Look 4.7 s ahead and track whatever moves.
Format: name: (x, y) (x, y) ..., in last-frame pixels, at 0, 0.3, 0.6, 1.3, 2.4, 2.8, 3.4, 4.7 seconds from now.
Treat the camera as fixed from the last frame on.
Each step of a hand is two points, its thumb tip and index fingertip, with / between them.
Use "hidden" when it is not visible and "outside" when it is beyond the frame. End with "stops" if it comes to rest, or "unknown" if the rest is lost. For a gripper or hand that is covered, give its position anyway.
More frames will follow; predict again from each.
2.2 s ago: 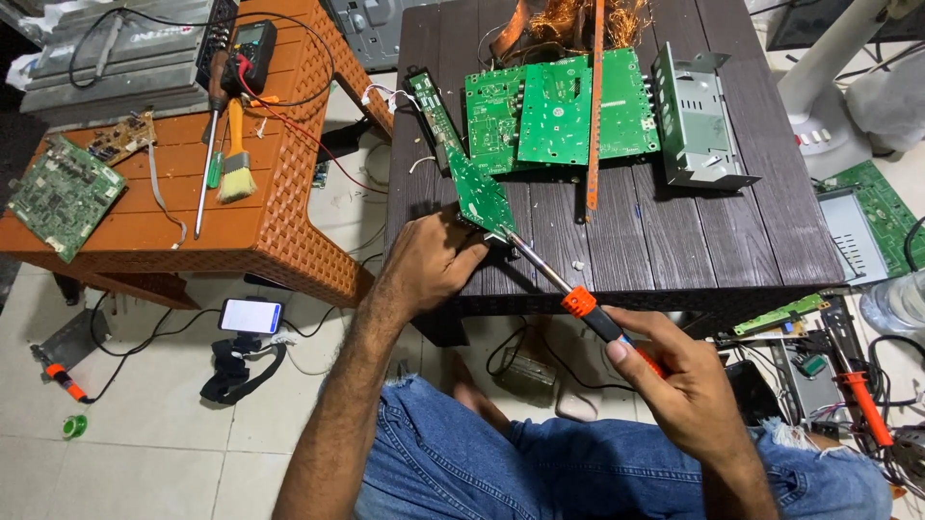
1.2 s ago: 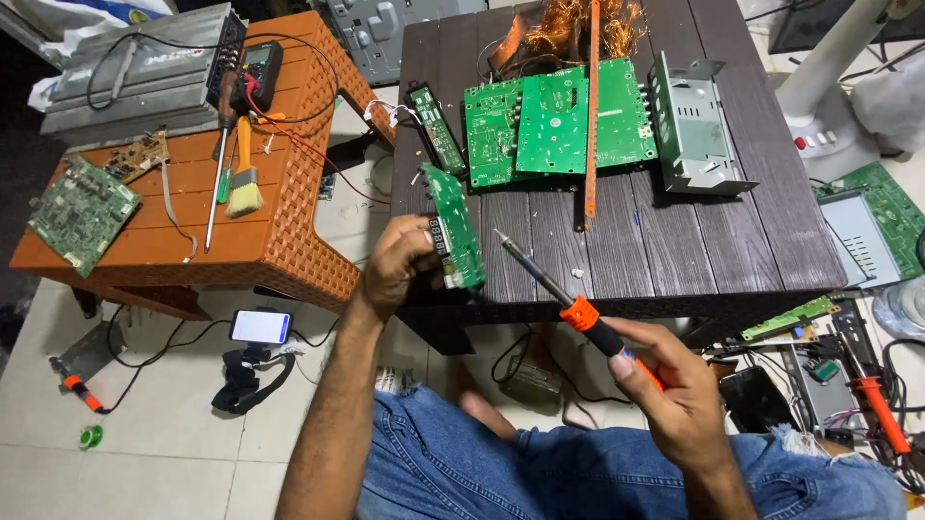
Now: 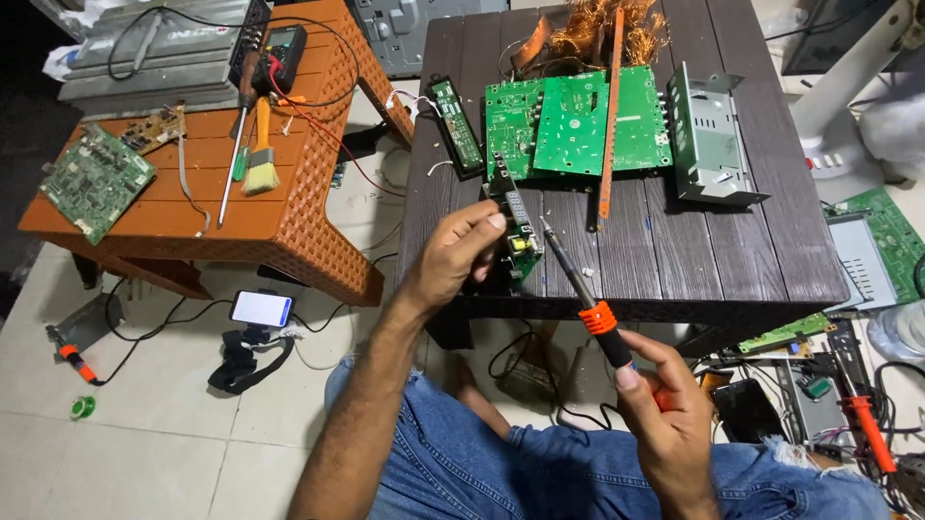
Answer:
small green circuit board with digit display: (516, 224) (495, 229) (490, 226) (473, 222) stops
orange and black soldering iron: (598, 319) (569, 327) (552, 333) (536, 334) (519, 328) stops
left hand: (497, 224)/(507, 233) (481, 223)/(496, 240) (469, 219)/(485, 196) (449, 220)/(463, 218) (441, 224)/(465, 225) (440, 237)/(442, 210) stops
right hand: (623, 376)/(620, 336) (597, 383)/(593, 340) (573, 392)/(571, 349) (558, 394)/(559, 349) (542, 385)/(538, 346) (540, 382)/(536, 346) (544, 384)/(538, 348) (542, 386)/(544, 347)

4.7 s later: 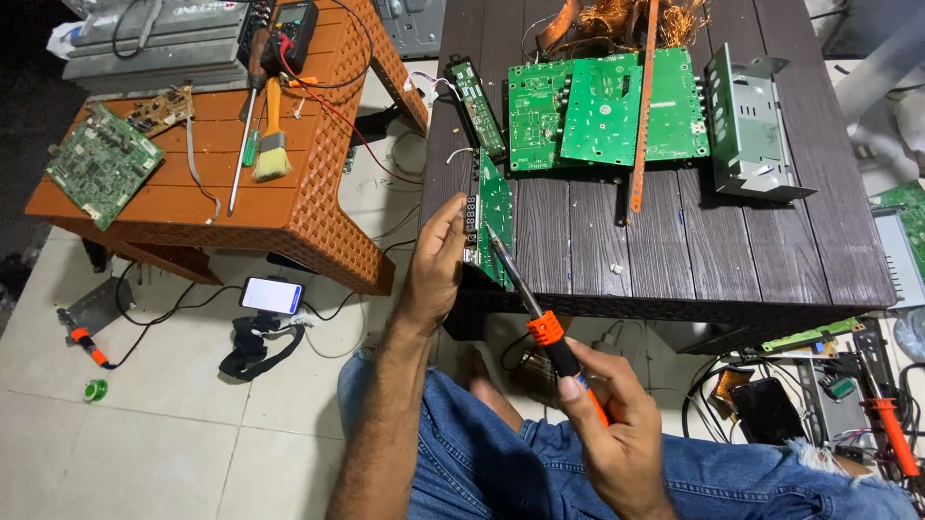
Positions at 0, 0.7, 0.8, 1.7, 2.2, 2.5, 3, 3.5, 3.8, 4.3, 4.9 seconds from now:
right hand: (565, 391)/(567, 349) (577, 385)/(560, 354) (583, 386)/(565, 355) (582, 384)/(569, 353) (577, 385)/(572, 352) (575, 389)/(578, 350) (568, 392)/(580, 353) (566, 400)/(584, 356) (563, 407)/(582, 364) (567, 379)/(578, 346) (573, 404)/(591, 359)

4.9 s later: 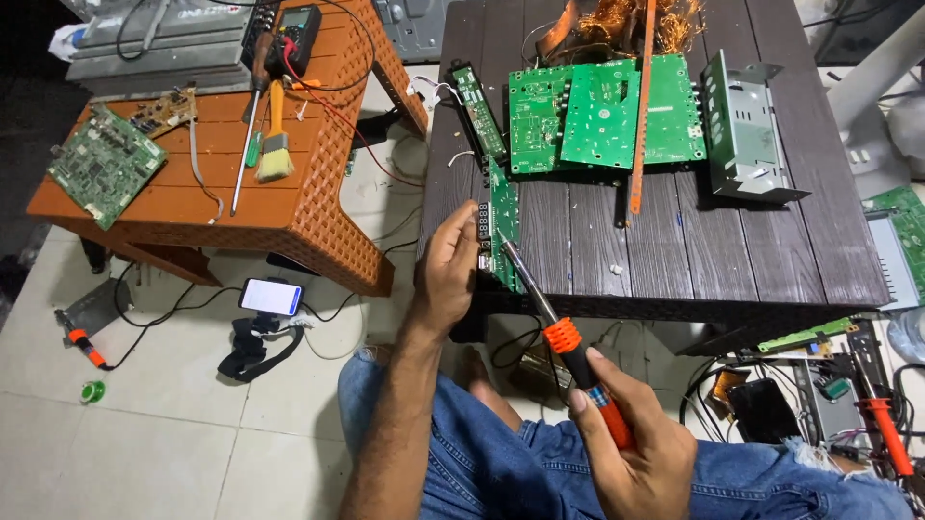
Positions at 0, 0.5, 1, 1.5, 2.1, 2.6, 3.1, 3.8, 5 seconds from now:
left hand: (472, 228)/(475, 202) (472, 223)/(484, 235) (473, 231)/(483, 199) (475, 233)/(490, 202) (475, 232)/(494, 210) (484, 236)/(502, 228) (485, 237)/(494, 235) (484, 236)/(498, 235) (485, 240)/(490, 237)
right hand: (576, 405)/(594, 359) (578, 402)/(596, 357) (575, 398)/(596, 350) (573, 398)/(591, 351) (580, 399)/(592, 356) (586, 399)/(593, 358) (585, 402)/(593, 361) (587, 401)/(592, 357) (603, 408)/(608, 351)

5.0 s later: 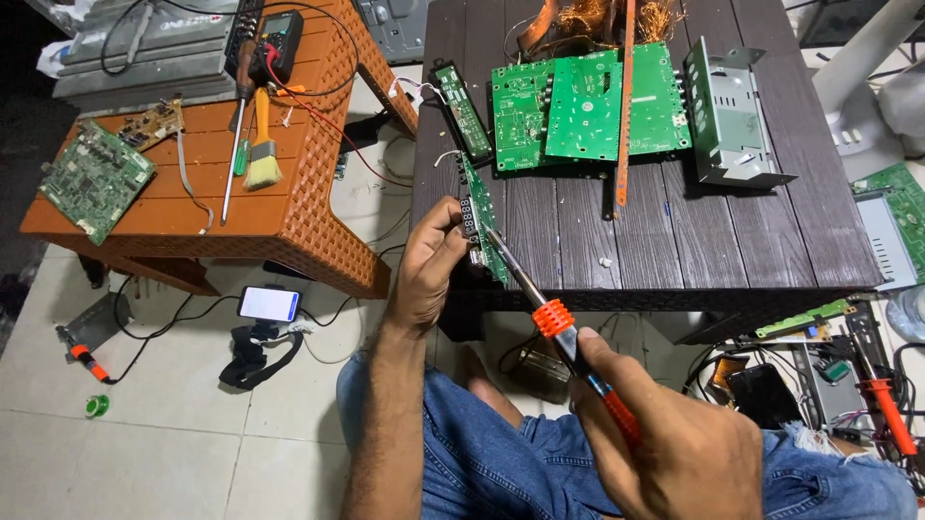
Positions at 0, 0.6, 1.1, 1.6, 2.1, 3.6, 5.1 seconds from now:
orange and black soldering iron: (552, 318) (577, 315) (562, 320) (560, 321) (561, 314) (561, 314) (602, 342)
left hand: (467, 235)/(472, 232) (464, 236)/(477, 231) (454, 236)/(458, 205) (451, 236)/(453, 208) (453, 237)/(456, 204) (468, 235)/(486, 218) (485, 273)/(467, 258)
right hand: (591, 398)/(593, 340) (607, 391)/(614, 340) (593, 392)/(598, 340) (590, 394)/(592, 344) (600, 398)/(599, 333) (593, 384)/(596, 328) (632, 404)/(623, 357)

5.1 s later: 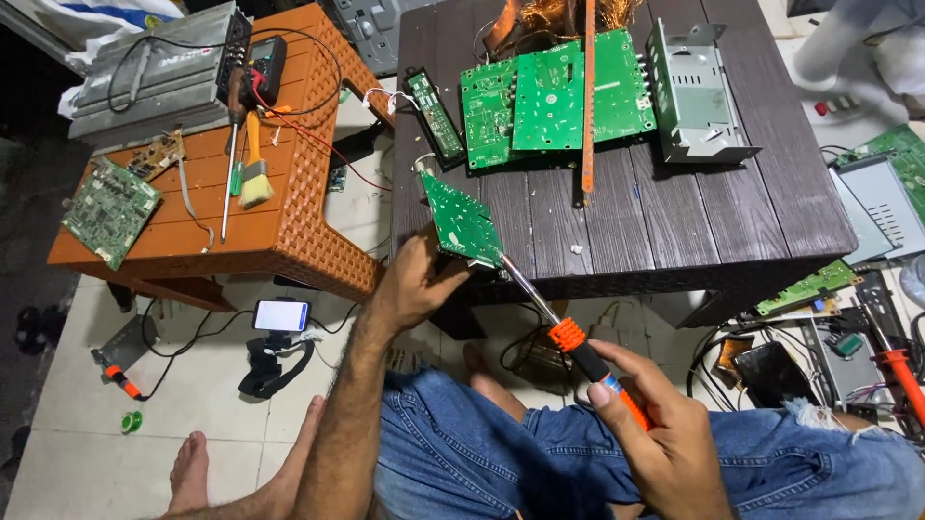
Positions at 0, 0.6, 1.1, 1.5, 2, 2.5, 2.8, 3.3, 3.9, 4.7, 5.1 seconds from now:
left hand: (465, 276)/(447, 263) (461, 282)/(445, 274) (461, 281)/(445, 277) (464, 282)/(450, 276) (464, 283)/(445, 280) (465, 284)/(440, 283) (464, 284)/(442, 283) (465, 284)/(450, 278) (464, 284)/(442, 283) (464, 284)/(455, 274) (464, 286)/(439, 284)
right hand: (598, 394)/(591, 348) (602, 389)/(597, 341) (606, 390)/(601, 341) (607, 389)/(602, 341) (612, 388)/(603, 340) (613, 387)/(605, 339) (610, 388)/(605, 342) (608, 388)/(604, 340) (611, 389)/(603, 341) (600, 390)/(600, 347) (613, 391)/(612, 339)

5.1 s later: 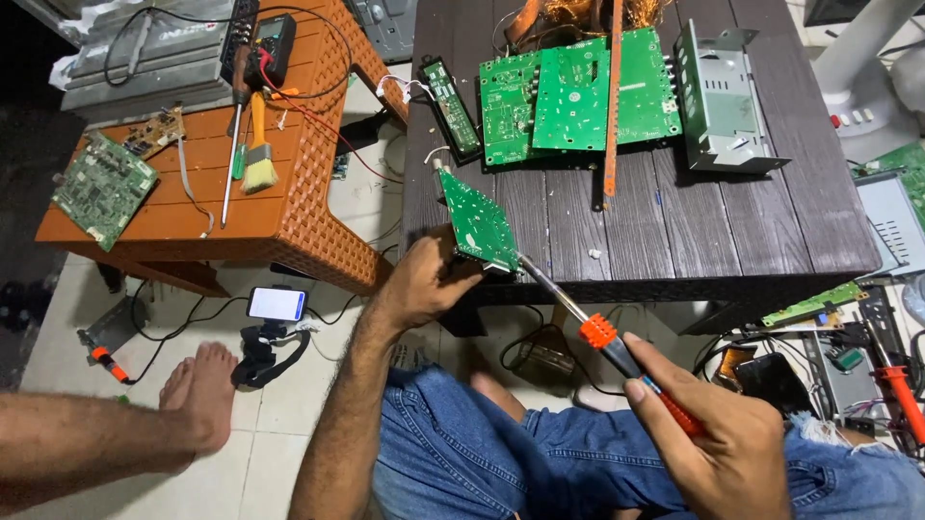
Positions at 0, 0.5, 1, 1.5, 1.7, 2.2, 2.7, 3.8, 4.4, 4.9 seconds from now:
small green circuit board with digit display: (477, 221) (478, 220) (477, 216) (476, 218) (476, 218) (480, 218) (546, 194) (476, 211) (481, 207) (472, 224)
orange and black soldering iron: (598, 331) (591, 334) (592, 333) (590, 331) (589, 329) (594, 334) (641, 318) (637, 370) hidden hidden
left hand: (476, 281)/(451, 278) (476, 279)/(459, 273) (475, 279)/(452, 274) (473, 280)/(468, 265) (473, 277)/(472, 264) (484, 272)/(464, 278) (528, 236)/(514, 239) (483, 260)/(489, 267) (483, 264)/(480, 279) (484, 266)/(481, 275)
right hand: (636, 397)/(637, 344) (630, 398)/(630, 347) (632, 398)/(632, 345) (631, 401)/(632, 352) (633, 401)/(628, 348) (636, 401)/(627, 348) (677, 379)/(660, 334) (673, 409)/(657, 392) (574, 292)/(579, 296) (556, 292)/(579, 302)

